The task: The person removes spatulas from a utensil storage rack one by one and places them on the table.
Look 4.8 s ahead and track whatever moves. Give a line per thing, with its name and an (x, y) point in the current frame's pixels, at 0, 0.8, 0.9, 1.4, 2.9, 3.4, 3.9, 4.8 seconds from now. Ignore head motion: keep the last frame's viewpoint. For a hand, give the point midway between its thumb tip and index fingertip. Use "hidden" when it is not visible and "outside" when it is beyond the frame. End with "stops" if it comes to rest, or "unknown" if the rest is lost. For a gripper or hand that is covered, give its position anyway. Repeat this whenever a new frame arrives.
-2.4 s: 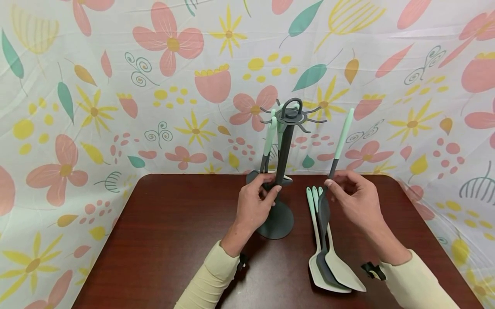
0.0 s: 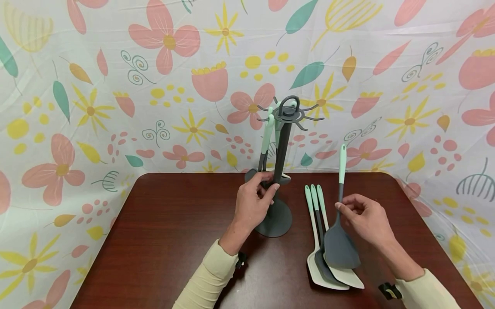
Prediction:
gray spatula with mint handle: (340, 209) (338, 218) (338, 218) (337, 222) (334, 234) stops
right hand: (346, 206) (344, 212) (344, 213) (343, 215) (340, 228) (339, 230) (339, 231) (342, 210)

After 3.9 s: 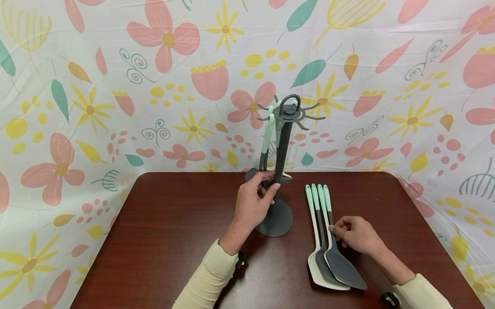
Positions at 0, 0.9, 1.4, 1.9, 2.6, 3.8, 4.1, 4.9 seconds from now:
right hand: (340, 231) (343, 210) (337, 199) (328, 189) (313, 176) (292, 163) (288, 161) (287, 161)

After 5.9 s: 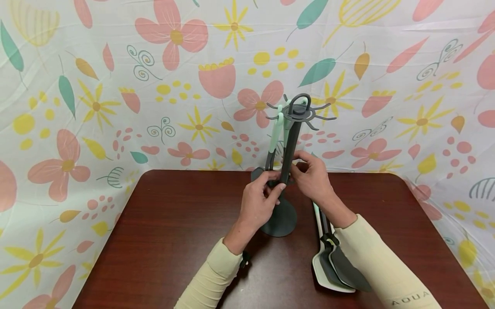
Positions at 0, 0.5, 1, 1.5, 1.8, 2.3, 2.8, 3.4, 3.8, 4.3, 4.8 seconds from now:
white spatula with mint handle: hidden hidden (293, 159) (296, 153) (301, 150) (311, 150) (321, 155) (333, 160) (338, 169) (346, 179) (349, 196)
right hand: (293, 161) (294, 160) (296, 158) (301, 159) (304, 159) (312, 163) (320, 168) (332, 174) (339, 181) (348, 189) (353, 202)

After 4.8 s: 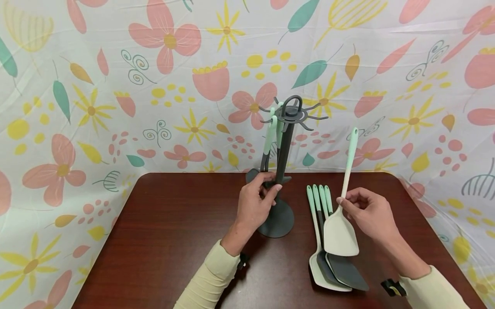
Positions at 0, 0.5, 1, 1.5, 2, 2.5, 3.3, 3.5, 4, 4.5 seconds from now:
white spatula with mint handle: (343, 195) (344, 210) (345, 217) (344, 226) (344, 231) (343, 234) stops
right hand: (348, 201) (350, 212) (351, 217) (349, 224) (349, 229) (350, 233) (349, 237) stops

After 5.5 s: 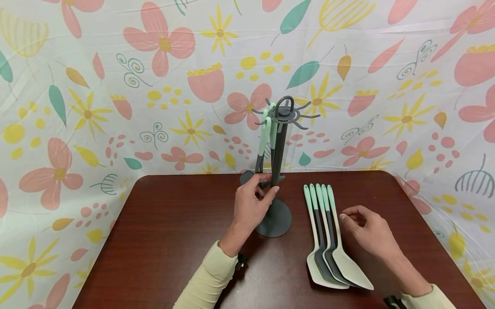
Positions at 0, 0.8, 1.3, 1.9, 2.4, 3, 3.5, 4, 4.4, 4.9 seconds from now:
left hand: (284, 182) (280, 182) (279, 185) (270, 191) (261, 188) (258, 185) stops
right hand: (349, 215) (335, 198) (328, 193) (316, 184) (306, 180) (294, 174) (288, 170) (283, 169) stops

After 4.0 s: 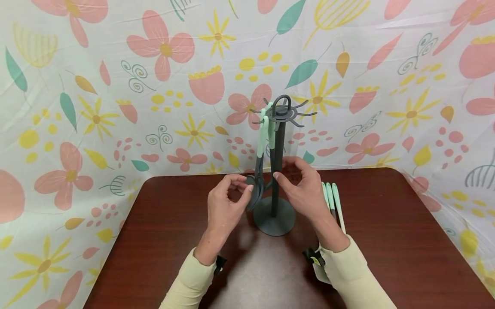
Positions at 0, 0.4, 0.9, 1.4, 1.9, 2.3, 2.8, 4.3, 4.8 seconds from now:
left hand: (258, 183) (258, 185) (258, 184) (259, 182) (260, 179) stops

